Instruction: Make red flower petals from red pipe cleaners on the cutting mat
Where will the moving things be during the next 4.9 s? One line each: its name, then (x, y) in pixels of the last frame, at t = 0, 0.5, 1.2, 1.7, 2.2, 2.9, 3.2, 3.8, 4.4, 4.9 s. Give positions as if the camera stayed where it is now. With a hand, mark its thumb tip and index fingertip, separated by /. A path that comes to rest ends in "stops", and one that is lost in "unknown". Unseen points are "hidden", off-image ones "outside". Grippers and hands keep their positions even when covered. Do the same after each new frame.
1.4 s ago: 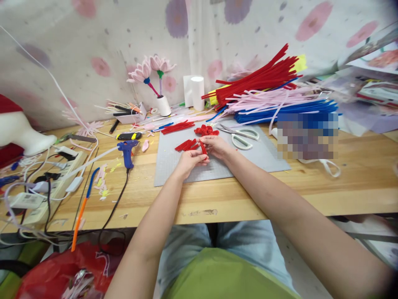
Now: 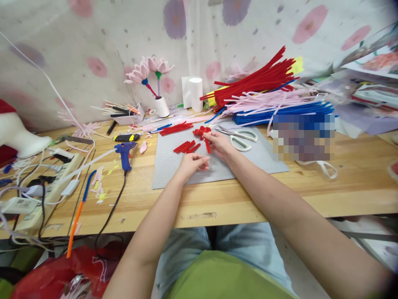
bunch of short red pipe cleaners: (208, 145) (195, 148) (201, 146) (198, 147) (192, 150) (191, 152) (187, 149) (198, 153) stops
left hand: (211, 157)/(207, 160) (191, 143)/(188, 147) (168, 127)/(169, 127) (193, 147)/(194, 150) (190, 149)/(194, 147) (185, 143)/(186, 141) (183, 145)/(184, 143) (200, 152)/(198, 152) (204, 153)/(203, 153) (202, 152)/(202, 153)
right hand: (203, 134)/(206, 139) (208, 128)/(202, 136) (209, 128)/(203, 139) (201, 138)/(200, 135) (199, 145)/(200, 147) (190, 157)/(192, 154) (196, 161)/(197, 160) (196, 147)/(200, 150) (196, 142)/(200, 144) (197, 140)/(199, 143)

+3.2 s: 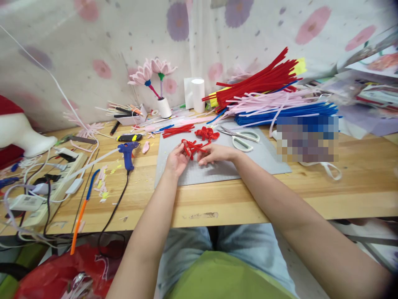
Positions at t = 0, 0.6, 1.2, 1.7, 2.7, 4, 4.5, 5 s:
bunch of short red pipe cleaners: (190, 149) (201, 153) (202, 153) (200, 151) (204, 152) (202, 149) (204, 154) (201, 155)
left hand: (186, 145)/(187, 143) (202, 152)/(200, 152) (206, 153)/(205, 153) (204, 153)/(204, 153) (207, 156)/(209, 154) (210, 159)/(208, 153) (208, 153)/(208, 155) (204, 155)/(203, 157)
right hand: (199, 161)/(200, 160) (198, 147)/(203, 151) (198, 142)/(202, 144) (199, 140)/(201, 143) (202, 141)/(203, 144) (201, 139)/(203, 142) (200, 141)/(203, 145) (198, 149)/(203, 150)

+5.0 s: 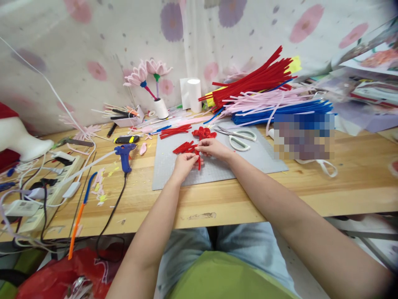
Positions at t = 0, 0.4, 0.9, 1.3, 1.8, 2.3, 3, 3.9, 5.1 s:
bunch of short red pipe cleaners: (198, 155) (196, 154) (199, 154) (198, 153) (187, 149) (185, 149) (184, 150) (185, 150) (191, 147)
left hand: (201, 155)/(200, 157) (196, 153)/(196, 154) (197, 154)/(198, 154) (199, 153)/(200, 152) (178, 145)/(178, 149) (180, 150)/(178, 147) (179, 147)/(181, 143) (182, 150)/(181, 146) (192, 150)/(191, 144)
right hand: (195, 149)/(200, 150) (199, 150)/(202, 148) (198, 146)/(201, 146) (197, 144)/(200, 144) (200, 144)/(198, 141) (200, 140)/(198, 140) (196, 150)/(194, 148) (193, 151)/(190, 150) (198, 146)/(194, 143)

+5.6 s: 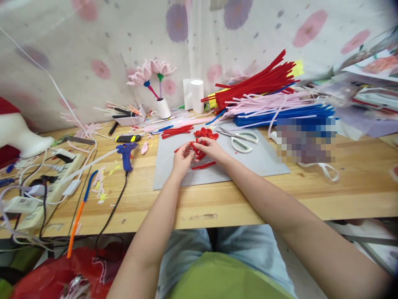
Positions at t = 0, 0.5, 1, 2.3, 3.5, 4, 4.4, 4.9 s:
bunch of short red pipe cleaners: (196, 149) (198, 146) (197, 145) (201, 149) (203, 150) (205, 147) (202, 148) (202, 146)
left hand: (197, 150)/(194, 142) (196, 148)/(195, 146) (193, 147)/(193, 152) (202, 151)/(198, 152) (207, 152)/(203, 150) (208, 152)/(210, 152) (202, 146)/(206, 152) (203, 148)/(199, 153)
right hand: (194, 145)/(197, 147) (203, 136)/(203, 137) (198, 145)/(198, 140) (200, 140)/(203, 140) (200, 139)/(203, 140) (206, 133)/(207, 135) (201, 136)/(204, 139) (202, 133)/(206, 136)

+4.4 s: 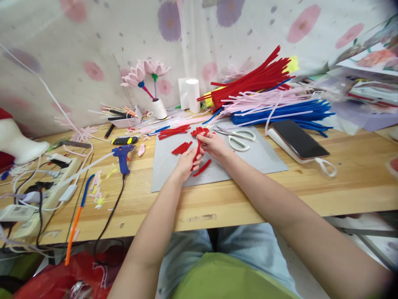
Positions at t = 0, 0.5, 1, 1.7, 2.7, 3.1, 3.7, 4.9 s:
bunch of short red pipe cleaners: (199, 148) (198, 146) (198, 149) (195, 147) (187, 146) (187, 145) (191, 146) (193, 147)
single red pipe cleaner: (202, 169) (202, 169) (202, 169) (202, 169) (197, 152) (193, 149) (203, 133) (196, 148)
left hand: (199, 146)/(203, 152) (199, 148)/(196, 153) (199, 145)/(202, 151) (194, 146)/(196, 153) (189, 148)/(192, 150) (188, 148)/(192, 151) (193, 152)/(197, 155) (195, 153)/(194, 151)
right hand: (197, 136)/(200, 139) (198, 133)/(203, 136) (196, 136)/(201, 138) (196, 137)/(198, 138) (199, 141)/(201, 142) (193, 146)/(195, 142) (208, 126)/(210, 124) (195, 149)/(194, 143)

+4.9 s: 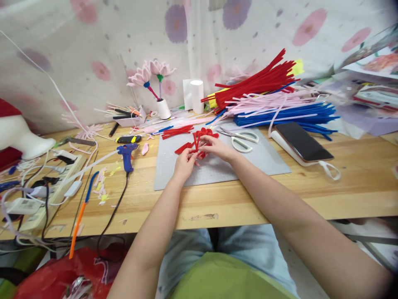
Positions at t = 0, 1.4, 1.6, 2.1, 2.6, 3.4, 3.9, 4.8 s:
bunch of short red pipe cleaners: (197, 147) (191, 151) (190, 151) (189, 151) (187, 151) (184, 150) (184, 149) (186, 147)
left hand: (199, 153)/(197, 151) (195, 148)/(192, 149) (194, 149)/(190, 149) (194, 151)/(191, 151) (191, 147)/(188, 150) (184, 143)/(183, 146) (184, 140)/(182, 146) (187, 143)/(185, 147)
right hand: (199, 148)/(198, 143) (193, 153)/(193, 144) (193, 156)/(192, 147) (198, 146)/(197, 144) (193, 152)/(195, 152) (191, 151)/(195, 152) (187, 157)/(189, 149) (190, 157)/(192, 158)

